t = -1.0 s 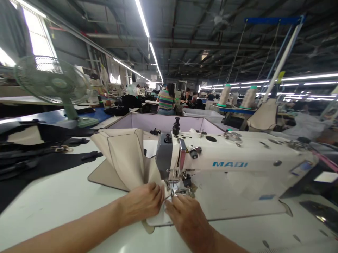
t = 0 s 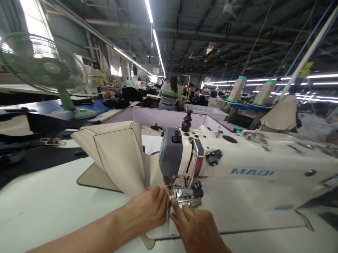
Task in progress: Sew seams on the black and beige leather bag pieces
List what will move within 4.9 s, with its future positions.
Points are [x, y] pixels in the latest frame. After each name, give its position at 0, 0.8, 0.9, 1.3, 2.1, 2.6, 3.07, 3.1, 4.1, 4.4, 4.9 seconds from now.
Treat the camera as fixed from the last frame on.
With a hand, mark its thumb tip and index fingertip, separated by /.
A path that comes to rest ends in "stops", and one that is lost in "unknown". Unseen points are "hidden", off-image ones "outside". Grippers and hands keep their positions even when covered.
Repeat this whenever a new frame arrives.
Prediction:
beige leather bag: [119, 159] [121, 159] [122, 159] [117, 159] [117, 160] [108, 161] [102, 164] [104, 163] [108, 159] [109, 160] [106, 159]
left hand: [163, 206]/[168, 197] [161, 204]/[164, 199] [159, 204]/[162, 201] [159, 205]/[160, 203] [161, 205]/[166, 197] [159, 206]/[163, 199] [147, 209]/[163, 198] [149, 211]/[162, 199] [168, 207]/[163, 201] [164, 203]/[165, 205] [167, 215]/[162, 217]
right hand: [174, 215]/[173, 201] [173, 215]/[171, 199] [174, 215]/[172, 199] [172, 218]/[171, 202] [173, 216]/[171, 202] [173, 216]/[170, 202] [172, 220]/[170, 201] [173, 220]/[170, 201] [176, 203]/[172, 206] [177, 202]/[172, 207] [172, 214]/[170, 209]

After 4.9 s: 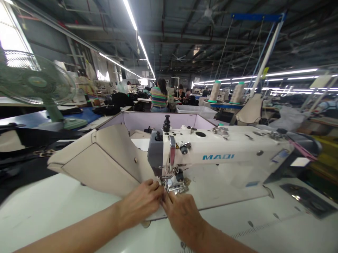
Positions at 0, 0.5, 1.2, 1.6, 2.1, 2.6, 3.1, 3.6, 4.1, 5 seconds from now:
beige leather bag: [103, 162] [99, 167] [103, 163] [102, 159] [100, 159] [100, 162] [99, 165] [47, 196] [50, 192] [3, 218]
left hand: [160, 201]/[155, 204] [160, 204]/[158, 204] [160, 200]/[161, 200] [161, 199]/[161, 198] [161, 196]/[162, 196] [162, 197]/[160, 198] [148, 199]/[149, 200] [111, 243]/[125, 226] [113, 242]/[124, 231] [71, 232]/[76, 205]
right hand: [164, 201]/[162, 197] [169, 203]/[163, 192] [169, 202]/[163, 189] [169, 201]/[163, 188] [168, 200]/[163, 187] [170, 203]/[163, 189] [166, 201]/[163, 190] [165, 202]/[162, 192] [165, 204]/[162, 192] [165, 203]/[160, 196]

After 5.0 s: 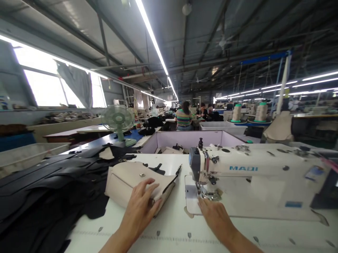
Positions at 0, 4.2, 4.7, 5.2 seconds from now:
black leather panel with flap: hidden [20, 209] [75, 212] [130, 215]
left hand: [159, 198]/[159, 186] outside unknown

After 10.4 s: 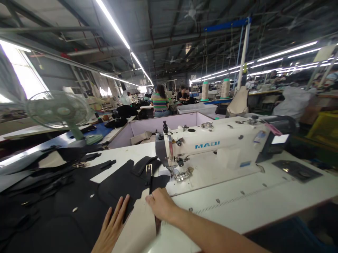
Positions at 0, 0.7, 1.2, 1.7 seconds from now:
black and beige leather piece with buckle strap: [138, 228] [156, 213] [156, 201] [162, 204]
black leather panel with flap: [115, 197] [120, 171] [125, 162] [133, 166]
left hand: [128, 224]/[138, 206] [144, 210]/[159, 199] [153, 196]/[164, 186] [156, 188]/[166, 182]
right hand: [150, 196]/[152, 201] [159, 188]/[160, 200] [168, 204]/[173, 217] [171, 198]/[178, 207]

